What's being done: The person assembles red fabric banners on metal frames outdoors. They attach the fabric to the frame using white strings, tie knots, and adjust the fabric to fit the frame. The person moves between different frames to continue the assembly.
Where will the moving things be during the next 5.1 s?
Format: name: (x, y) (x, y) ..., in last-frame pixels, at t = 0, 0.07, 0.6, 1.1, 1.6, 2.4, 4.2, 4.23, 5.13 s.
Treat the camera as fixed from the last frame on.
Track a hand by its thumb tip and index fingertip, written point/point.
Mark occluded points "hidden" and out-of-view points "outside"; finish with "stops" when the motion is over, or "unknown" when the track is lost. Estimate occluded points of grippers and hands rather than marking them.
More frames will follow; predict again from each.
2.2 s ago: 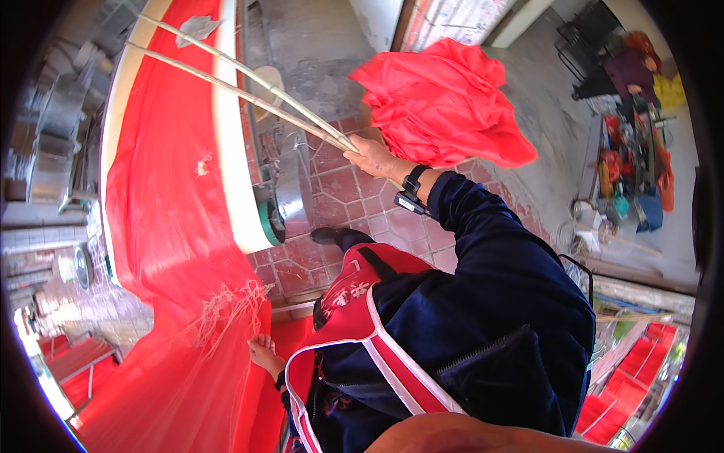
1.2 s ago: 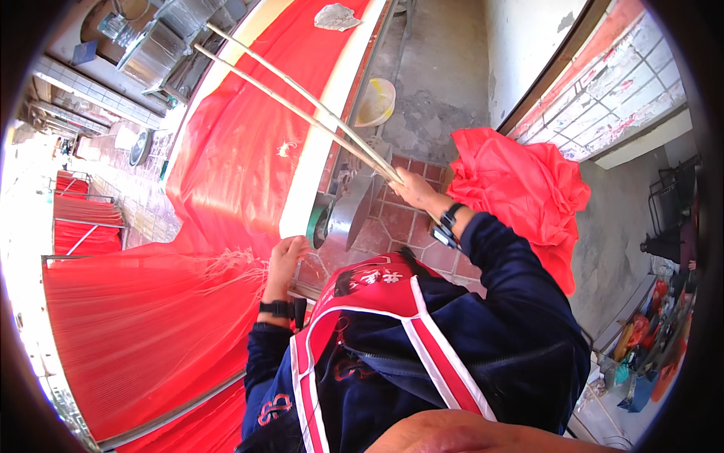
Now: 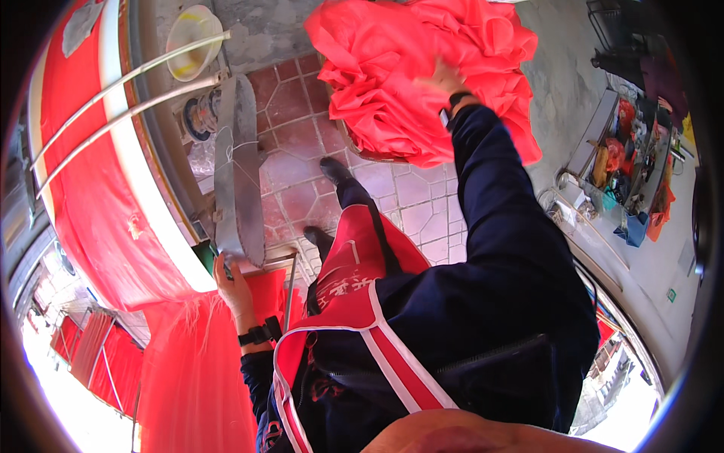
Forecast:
crumpled pile of red fabric: (424, 74) (429, 74) (430, 83) (408, 86) outside outside hidden hidden hidden
left hand: (231, 266)/(220, 256) (234, 265)/(222, 254) (239, 272)/(221, 259) (244, 268)/(226, 257) (268, 338)/(264, 332) (295, 357)/(293, 353) (262, 399)/(257, 398) (260, 399)/(256, 399) (258, 404)/(256, 401)
right hand: (417, 78)/(435, 47) (404, 107)/(418, 76) (398, 112)/(403, 112) (402, 120)/(409, 116) (313, 162)/(309, 156) (260, 232)/(256, 229) (230, 352)/(230, 348) (230, 354)/(229, 350) (238, 356)/(237, 353)

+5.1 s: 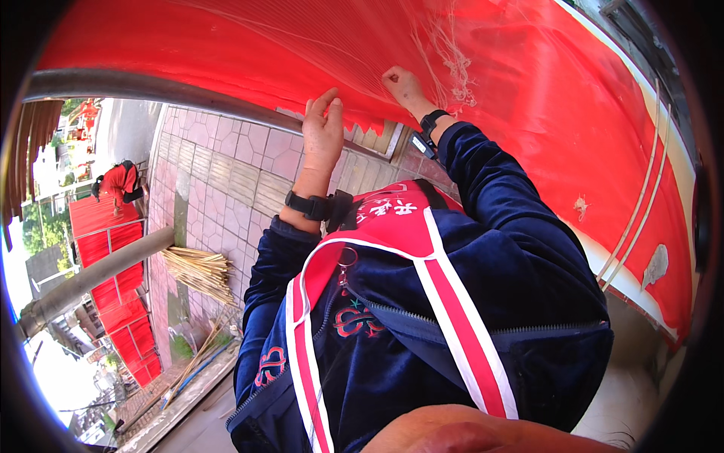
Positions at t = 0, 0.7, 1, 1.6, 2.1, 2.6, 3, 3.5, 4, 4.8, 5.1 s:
bunch of white strings: (443, 62) (445, 65) (439, 59) (434, 49) (434, 50) (434, 53) (436, 54) (433, 53) (431, 49) (436, 50) (439, 49)
left hand: (337, 101)/(335, 92) (333, 108)/(335, 99) (335, 110)/(337, 101) (336, 111)/(338, 103) (336, 113)/(338, 105) (333, 116)/(337, 107) (337, 118)/(339, 109) (334, 119)/(338, 111) (332, 117)/(337, 109) (336, 118)/(339, 110) (340, 118)/(343, 110)
right hand: (381, 79)/(383, 77) (379, 80)/(382, 77) (358, 60)/(358, 55) (330, 46)/(330, 41) (332, 48)/(332, 41) (334, 48)/(335, 45) (327, 50)/(328, 44) (317, 49)/(319, 46) (330, 46)/(334, 44) (346, 51)/(346, 51) (345, 57)/(341, 58)

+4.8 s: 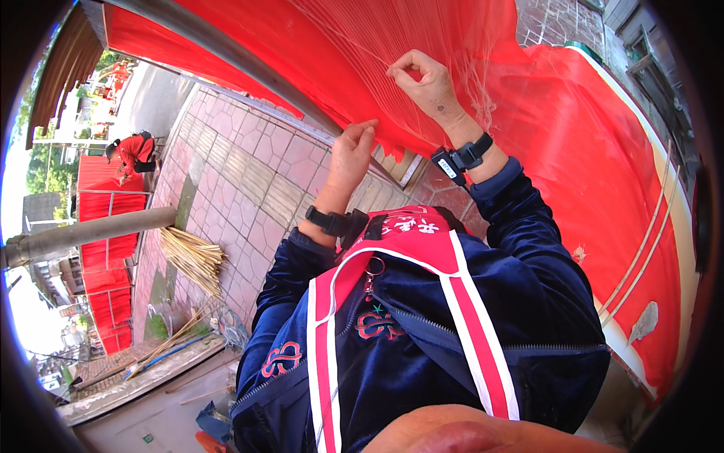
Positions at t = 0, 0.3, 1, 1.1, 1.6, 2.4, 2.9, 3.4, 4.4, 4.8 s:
bunch of white strings: (471, 86) (475, 86) (475, 88) (475, 85) (479, 98) (477, 120) (477, 126) stops
right hand: (395, 71)/(395, 70) (394, 75)/(390, 75) (383, 89)/(369, 85) (384, 88)/(369, 82) (369, 114)/(354, 98) (437, 142)/(432, 133) (446, 137)/(442, 134) (427, 156)/(426, 151) (446, 144)/(445, 139) (433, 142)/(432, 137)

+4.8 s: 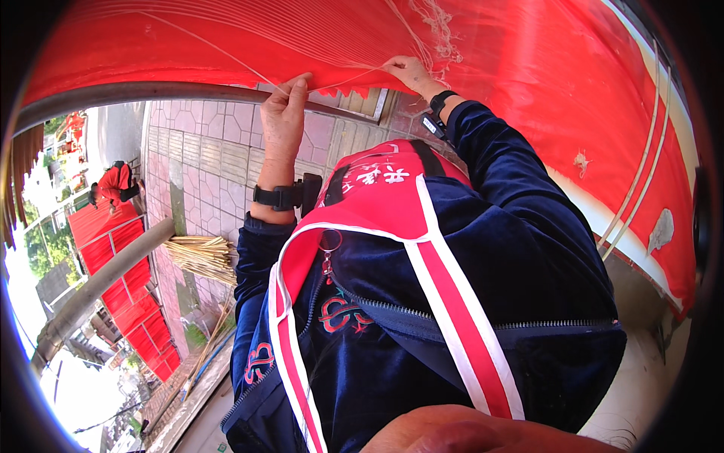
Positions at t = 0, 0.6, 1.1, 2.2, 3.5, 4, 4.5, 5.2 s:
bunch of white strings: (428, 45) (424, 52) (425, 60) (424, 46) (419, 55) stops
left hand: (301, 81)/(308, 75) (303, 65)/(310, 60) (312, 61)/(317, 57) (316, 68)/(321, 64) (372, 74)/(374, 76) (383, 79)/(383, 82) (382, 82)/(380, 87) (382, 84)/(381, 89)
right hand: (386, 69)/(383, 65) (445, 49)/(442, 48) (468, 59)/(461, 57) (388, 78)/(386, 77) (390, 86)/(387, 87) stops

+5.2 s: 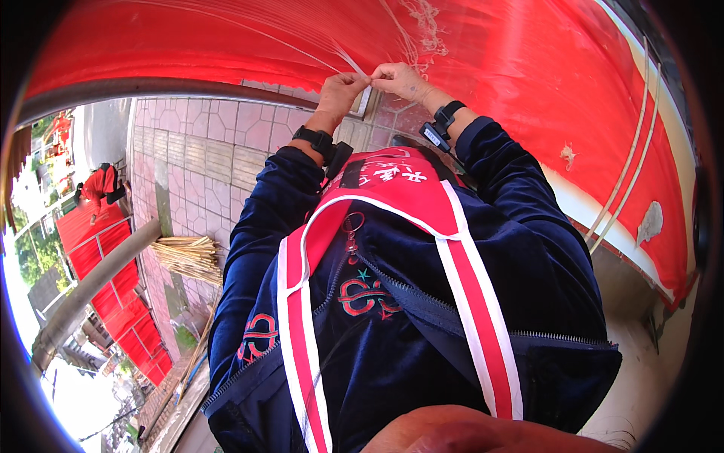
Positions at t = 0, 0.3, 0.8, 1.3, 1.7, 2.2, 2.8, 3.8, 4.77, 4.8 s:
left hand: (367, 80)/(366, 84) (363, 81)/(363, 86) (360, 85)/(358, 88) (355, 87)/(352, 90) (368, 87)/(366, 89) (369, 89)/(368, 91) (361, 97)/(357, 101) (362, 96)/(359, 101) (355, 99)/(350, 103) (353, 99)/(347, 103)
right hand: (371, 83)/(370, 83) (378, 81)/(376, 82) (384, 70)/(381, 73) (408, 49)/(403, 48) (379, 88)/(377, 87) (385, 91)/(383, 94) (398, 70)/(394, 72) (367, 101)/(366, 100) (380, 82)/(380, 85) (385, 78)/(384, 80)

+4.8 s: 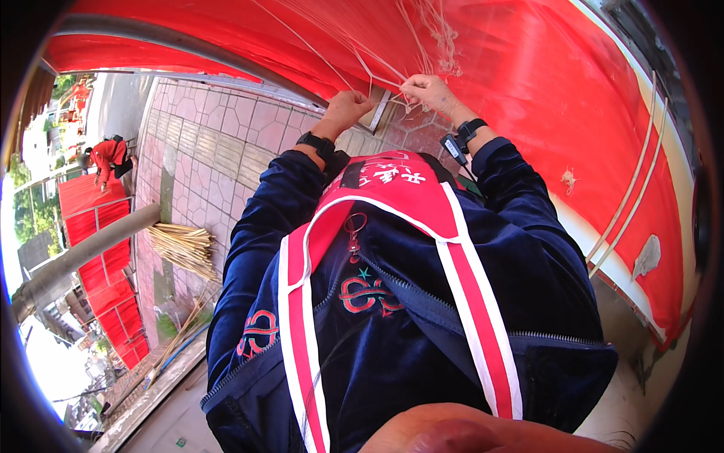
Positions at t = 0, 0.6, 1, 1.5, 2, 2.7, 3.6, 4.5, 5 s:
bunch of white strings: (421, 70) (414, 63) (406, 60) (405, 57) (397, 52) hidden hidden hidden hidden
left hand: (371, 105)/(365, 108) (374, 105)/(371, 104) (369, 99)/(366, 94) (339, 119)/(339, 112) (262, 231)/(267, 228) (251, 294)/(259, 291) (188, 225)/(198, 230) (147, 199)/(152, 199) (151, 199)/(154, 198)
right hand: (403, 88)/(402, 91) (416, 78)/(414, 81) (416, 72)/(414, 74) (417, 64)/(413, 61) (401, 57)/(402, 51) (350, 103)/(362, 99) (338, 102)/(346, 103) (188, 116)/(194, 115) (148, 111)/(152, 111)

